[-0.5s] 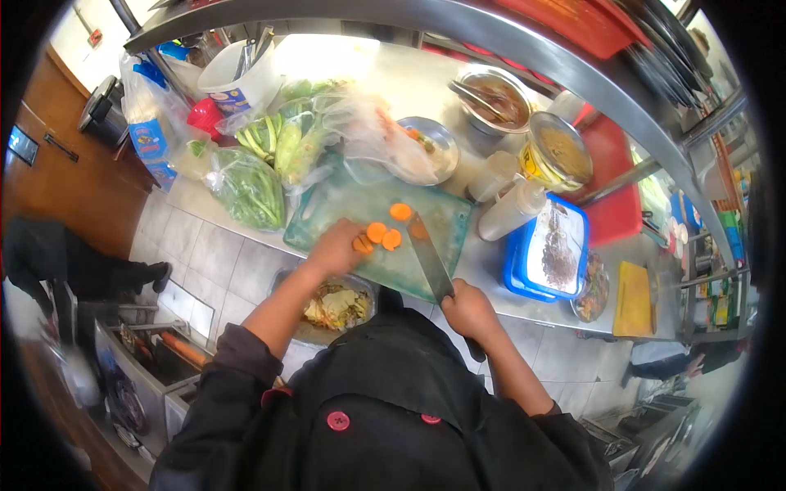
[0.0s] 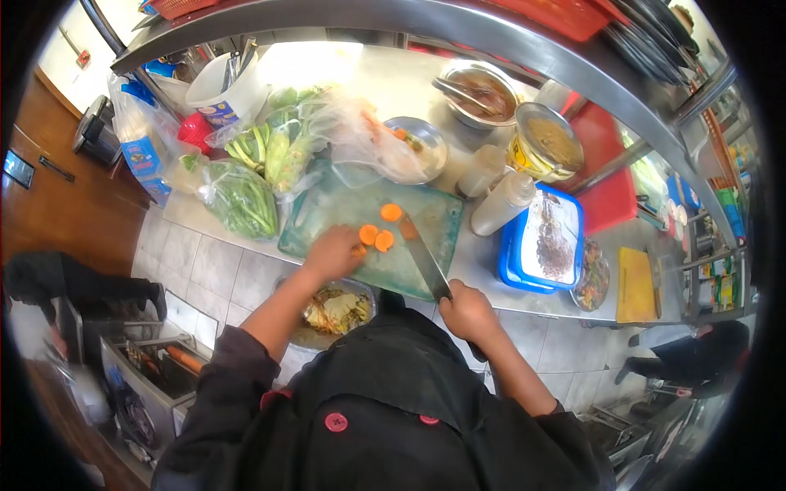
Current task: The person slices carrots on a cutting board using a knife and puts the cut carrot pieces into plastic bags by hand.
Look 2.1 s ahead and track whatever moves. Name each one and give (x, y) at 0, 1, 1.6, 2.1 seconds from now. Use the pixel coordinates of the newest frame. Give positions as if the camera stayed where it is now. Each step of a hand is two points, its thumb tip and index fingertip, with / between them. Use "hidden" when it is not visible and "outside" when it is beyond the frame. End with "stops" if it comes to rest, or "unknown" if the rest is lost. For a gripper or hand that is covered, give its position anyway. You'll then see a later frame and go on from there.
kitchen knife: (429, 268) (445, 267) (438, 258) (430, 269)
round carrot slice: (391, 212) (391, 212) (391, 212) (364, 224)
left hand: (357, 254)/(356, 243) (348, 252)/(346, 233) (383, 219)/(386, 204) (343, 224)/(345, 214)

